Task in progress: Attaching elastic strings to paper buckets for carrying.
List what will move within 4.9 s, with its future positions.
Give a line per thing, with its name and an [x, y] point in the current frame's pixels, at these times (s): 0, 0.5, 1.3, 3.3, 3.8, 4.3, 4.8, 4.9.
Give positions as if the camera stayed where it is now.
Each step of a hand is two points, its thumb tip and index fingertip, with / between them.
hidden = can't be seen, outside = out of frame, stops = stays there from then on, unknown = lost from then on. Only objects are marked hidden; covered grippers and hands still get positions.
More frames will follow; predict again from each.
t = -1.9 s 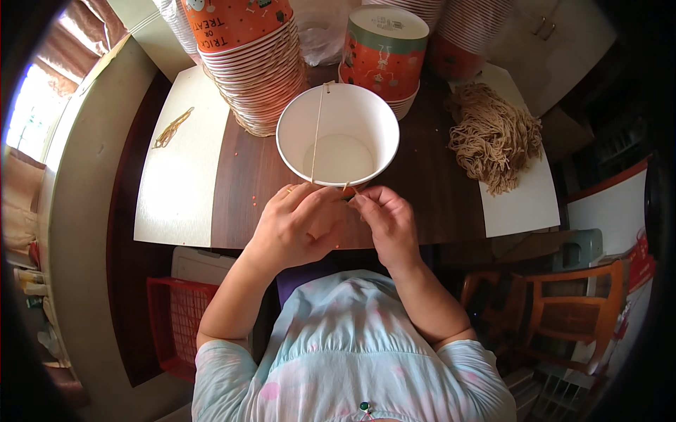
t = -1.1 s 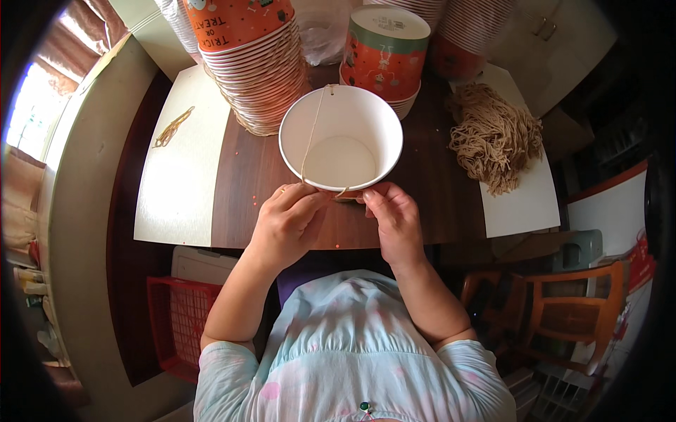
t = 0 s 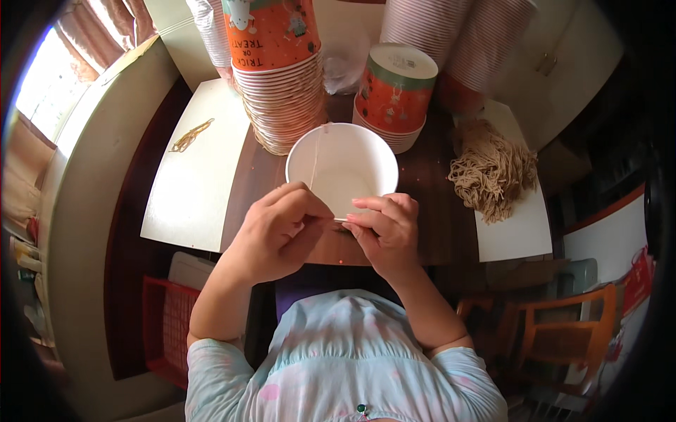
orange Halloween paper bucket: [341, 174] [347, 165] outside [269, 23] stops
orange Halloween paper bucket: [396, 88] [396, 88] hidden outside [388, 187] [367, 197] [374, 196] [374, 196]
tan string: [314, 172] [306, 168] [260, 139] hidden hidden hidden hidden hidden
left hand: [320, 226]/[324, 218] [316, 217]/[318, 213] [137, 19]/outside [391, 131]/[354, 92] [331, 146]/[351, 150] [312, 192]/[314, 166] [314, 185]/[307, 155] [326, 192]/[320, 160]
right hand: [350, 224]/[352, 219] [367, 212]/[385, 173] [277, 67]/outside [488, 9]/[500, 10] [420, 207]/[406, 205] [489, 165]/[489, 160] [486, 151]/[486, 148] [484, 161]/[484, 159]

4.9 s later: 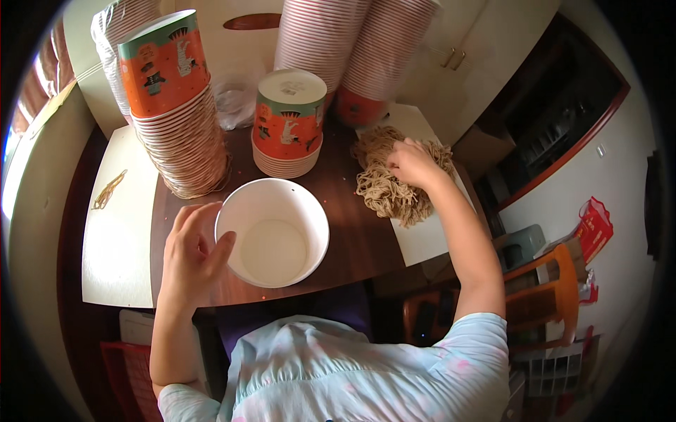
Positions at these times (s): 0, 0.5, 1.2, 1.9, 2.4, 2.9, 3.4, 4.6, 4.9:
orange Halloween paper bucket: [272, 232] [272, 232] [272, 232] [272, 232] [275, 232] [298, 233] [300, 236] [303, 223] [295, 210]
tan string: hidden [406, 64] [325, 184] [262, 224] [331, 217] [283, 220] [262, 219] [281, 247] [282, 262]
left hand: [227, 237]/[217, 206] [230, 200]/[230, 180] [288, 225]/[292, 231] [264, 240]/[262, 245] [267, 184]/[274, 165] [254, 237]/[249, 211] [236, 222]/[243, 218] [247, 271]/[250, 268] [253, 271]/[260, 272]
right hand: [394, 168]/[393, 166] [419, 54]/[414, 58] [352, 139]/[352, 138] [263, 233]/[259, 225] [317, 199]/[316, 201] [287, 221]/[288, 224] [267, 218]/[272, 224] [307, 287]/[307, 251] [304, 260]/[311, 256]

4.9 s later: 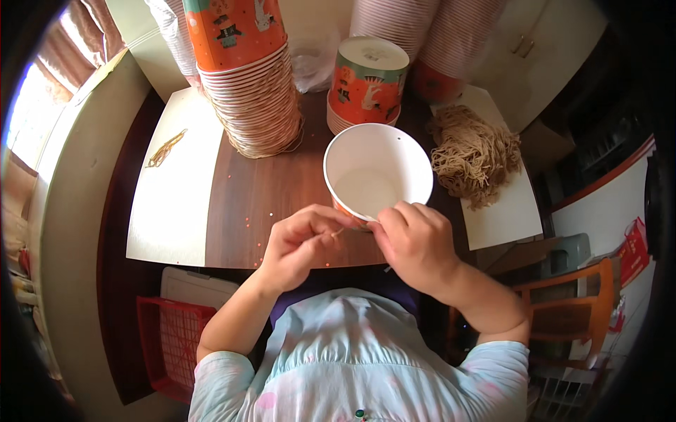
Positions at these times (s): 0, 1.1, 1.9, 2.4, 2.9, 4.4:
orange Halloween paper bucket: [377, 175] [373, 188] [368, 190] [346, 182] [335, 180] [339, 179]
tan string: [359, 228] [359, 241] [353, 246] [341, 239] [341, 238] [347, 237]
left hand: [328, 235]/[334, 236] [343, 259]/[356, 249] [341, 254]/[344, 249] [336, 244]/[328, 232] [329, 243]/[319, 233] [331, 250]/[329, 245]
right hand: [380, 229]/[389, 225] [374, 248]/[371, 235] [370, 258]/[368, 250] [350, 248]/[343, 235] [350, 237]/[338, 235] [359, 232]/[349, 233]

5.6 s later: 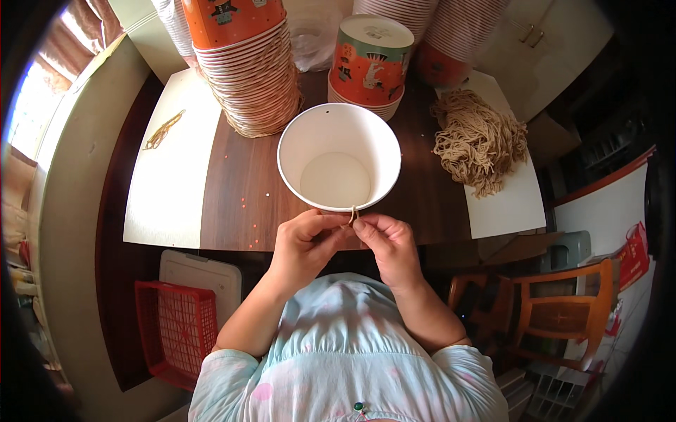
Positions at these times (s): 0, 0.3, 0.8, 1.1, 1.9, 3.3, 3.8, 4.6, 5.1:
orange Halloween paper bucket: [339, 157] [339, 158] [340, 158] [340, 158] [339, 160] [336, 175] [337, 175] [365, 166] [364, 163]
tan string: [353, 216] [348, 219] [350, 218] [349, 220] [352, 220] [335, 260] [340, 272] [354, 198] [395, 143]
left hand: [345, 231]/[345, 218] [338, 231]/[337, 225] [343, 234]/[345, 223] [336, 232]/[337, 227] [337, 232]/[337, 237] [327, 300]/[332, 298] [331, 313]/[338, 312] [281, 189]/[281, 191] [309, 155]/[310, 170]
right hand: [358, 222]/[347, 222] [359, 221]/[354, 223] [359, 221]/[360, 225] [362, 220]/[364, 225] [366, 212]/[366, 213] [346, 240]/[341, 235] [338, 245]/[340, 242] [409, 216]/[397, 142] [405, 141]/[405, 145]

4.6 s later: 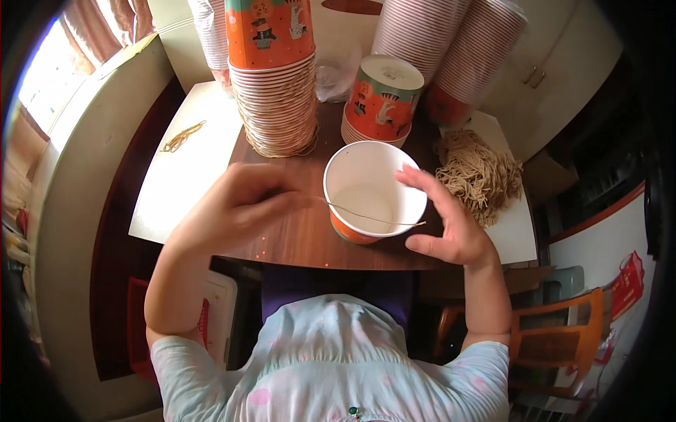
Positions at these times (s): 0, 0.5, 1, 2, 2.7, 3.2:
orange Halloween paper bucket: [374, 192] [374, 188] [374, 188] [396, 225] [397, 228] [401, 208]
tan string: [364, 216] [401, 174] [368, 183] [358, 212] [349, 216] [375, 248]
left hand: [304, 202]/[303, 204] [326, 177]/[325, 191] [352, 162]/[348, 173] [337, 210]/[345, 207] [336, 221]/[335, 218] [339, 231]/[342, 241]
right hand: [408, 237]/[403, 173] [410, 173]/[410, 176] [356, 170]/[351, 167] [365, 210]/[367, 216] [352, 221]/[354, 216] [389, 261]/[391, 249]

